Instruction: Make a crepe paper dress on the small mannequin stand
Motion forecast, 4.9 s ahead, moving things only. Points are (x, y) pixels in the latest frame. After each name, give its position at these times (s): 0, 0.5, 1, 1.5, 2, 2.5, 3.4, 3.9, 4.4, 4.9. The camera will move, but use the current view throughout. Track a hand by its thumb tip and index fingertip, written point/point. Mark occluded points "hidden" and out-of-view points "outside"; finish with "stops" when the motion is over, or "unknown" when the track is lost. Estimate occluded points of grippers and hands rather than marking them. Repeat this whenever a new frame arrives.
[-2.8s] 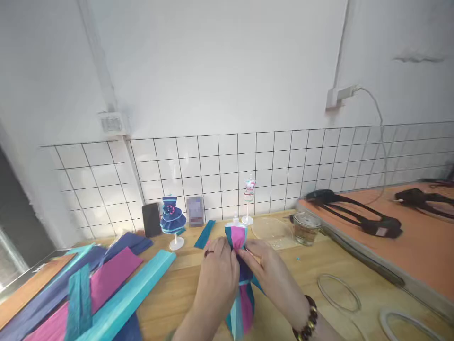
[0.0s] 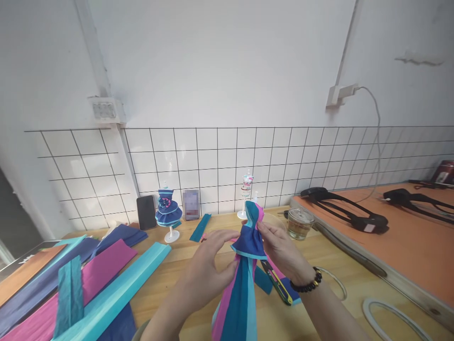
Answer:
small mannequin in pink, teal and navy crepe paper dress: (248, 258) (247, 260) (249, 259) (246, 263) (251, 261) (258, 265) (282, 281) (287, 295) (279, 295) (266, 277)
left hand: (236, 259)/(242, 235) (235, 252)/(244, 258) (236, 253)/(243, 255) (230, 257)/(239, 263) (223, 249)/(236, 242) (236, 260)/(253, 262) (260, 263)/(267, 267) (268, 272)/(267, 280) (269, 272)/(258, 282) (252, 257)/(243, 257)
right hand: (258, 222)/(245, 229) (254, 224)/(254, 242) (258, 221)/(254, 238) (255, 223)/(251, 239) (261, 219)/(253, 229) (268, 217)/(252, 219) (275, 229)/(255, 229) (265, 246)/(261, 256) (261, 245)/(252, 255) (251, 234)/(247, 238)

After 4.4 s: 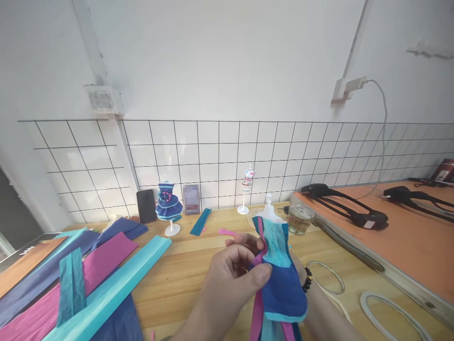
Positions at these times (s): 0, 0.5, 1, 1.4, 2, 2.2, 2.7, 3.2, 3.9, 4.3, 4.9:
small mannequin in pink, teal and navy crepe paper dress: (282, 289) (269, 272) (257, 273) (255, 258) (247, 261) (249, 260) (248, 257) stops
left hand: (273, 267)/(261, 276) (255, 251)/(246, 252) (245, 248)/(242, 241) (243, 243)/(239, 235) (239, 240)/(240, 248) (240, 243)/(243, 247) (240, 248)/(246, 240) (239, 246)/(246, 246) (241, 248)/(246, 233) (232, 239)/(239, 232) (237, 243)/(244, 227)
right hand: (264, 240)/(254, 250) (254, 229)/(249, 232) (247, 244)/(238, 232) (254, 228)/(246, 219) (249, 229)/(242, 223) (249, 229)/(243, 223) (251, 227)/(243, 222) (248, 230)/(242, 223) (246, 232)/(239, 228) (251, 226)/(244, 228) (249, 227)/(243, 223)

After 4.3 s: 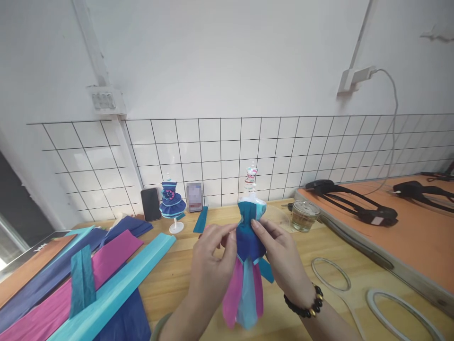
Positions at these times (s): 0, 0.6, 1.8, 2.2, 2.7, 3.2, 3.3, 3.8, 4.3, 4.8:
small mannequin in pink, teal and navy crepe paper dress: (248, 254) (249, 252) (241, 246) (238, 251) (235, 261) (235, 248) (236, 247) (238, 246) (241, 247) (239, 250)
left hand: (234, 236)/(241, 229) (239, 240)/(247, 224) (239, 238)/(240, 218) (235, 231)/(237, 222) (233, 234)/(240, 225) (231, 230)/(242, 224) (232, 231)/(242, 224) (231, 235)/(239, 229) (231, 242)/(236, 227) (234, 232)/(237, 225)
right hand: (253, 222)/(246, 224) (252, 224)/(245, 219) (248, 230)/(240, 215) (247, 235)/(234, 221) (241, 231)/(230, 225) (242, 230)/(235, 223) (242, 230)/(235, 223) (244, 228)/(236, 222) (244, 228)/(236, 232) (245, 231)/(234, 227)

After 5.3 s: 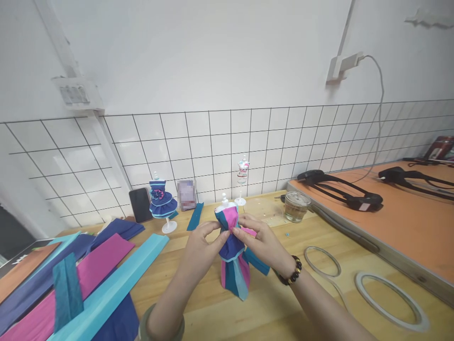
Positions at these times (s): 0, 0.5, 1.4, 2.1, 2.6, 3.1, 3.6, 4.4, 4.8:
small mannequin in pink, teal and navy crepe paper dress: (232, 249) (237, 251) (242, 249) (245, 242) (238, 247) (241, 244) (240, 242) (233, 243) (231, 244)
left hand: (228, 231)/(231, 225) (235, 238)/(239, 231) (229, 244)/(238, 247) (231, 247)/(241, 244) (232, 236)/(230, 223) (232, 239)/(237, 228) (228, 237)/(236, 224) (227, 230)/(231, 223) (225, 229)/(228, 218)
right hand: (235, 229)/(225, 228) (233, 230)/(236, 234) (247, 213)/(249, 227) (249, 211)/(250, 221) (241, 218)/(240, 226) (251, 208)/(248, 217) (253, 206)/(248, 214) (231, 228)/(230, 228) (235, 231)/(226, 220)

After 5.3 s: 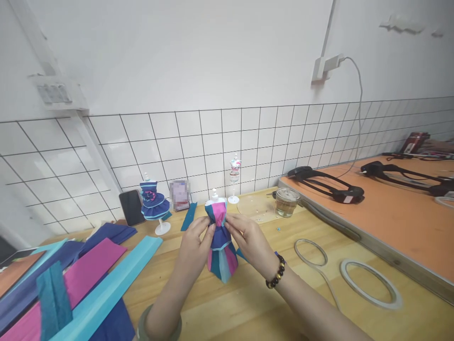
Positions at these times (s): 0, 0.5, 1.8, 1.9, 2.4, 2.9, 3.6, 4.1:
left hand: (215, 225)/(222, 220) (215, 225)/(221, 219) (192, 220)/(186, 235) (204, 226)/(194, 247) outside (243, 325)/outside (230, 324)/(235, 313) (235, 326)/(241, 322)
right hand: (226, 223)/(213, 216) (225, 224)/(213, 216) (329, 278)/(315, 265) (339, 314)/(326, 311) outside (332, 336)/outside (272, 250)/(262, 236) (280, 243)/(273, 229)

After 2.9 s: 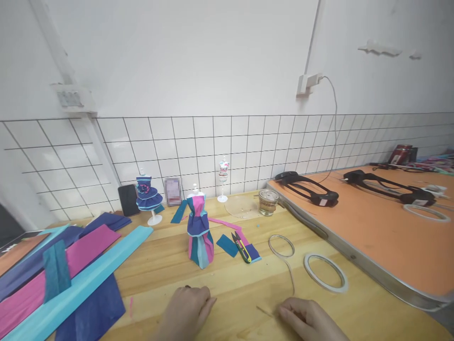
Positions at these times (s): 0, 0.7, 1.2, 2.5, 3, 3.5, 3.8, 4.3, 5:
short pink and navy paper strip with light blue edge: (248, 247) (248, 247) (253, 245) (203, 270) (204, 264) (203, 262) (202, 262) (203, 262) (205, 266)
left hand: (210, 297)/(205, 310) (200, 297)/(206, 290) (203, 297)/(210, 297) (191, 268)/(189, 255) (190, 264)/(187, 257) (186, 261)/(178, 251) (184, 259)/(178, 249) (183, 260)/(176, 247) (183, 258)/(187, 255)
right hand: (278, 306)/(285, 327) (247, 243)/(242, 231) (255, 237)/(252, 225) (218, 269)/(217, 249) (221, 260)/(221, 244) (222, 256)/(231, 253) (222, 258)/(221, 258) (222, 264)/(220, 255) (219, 264)/(217, 256)

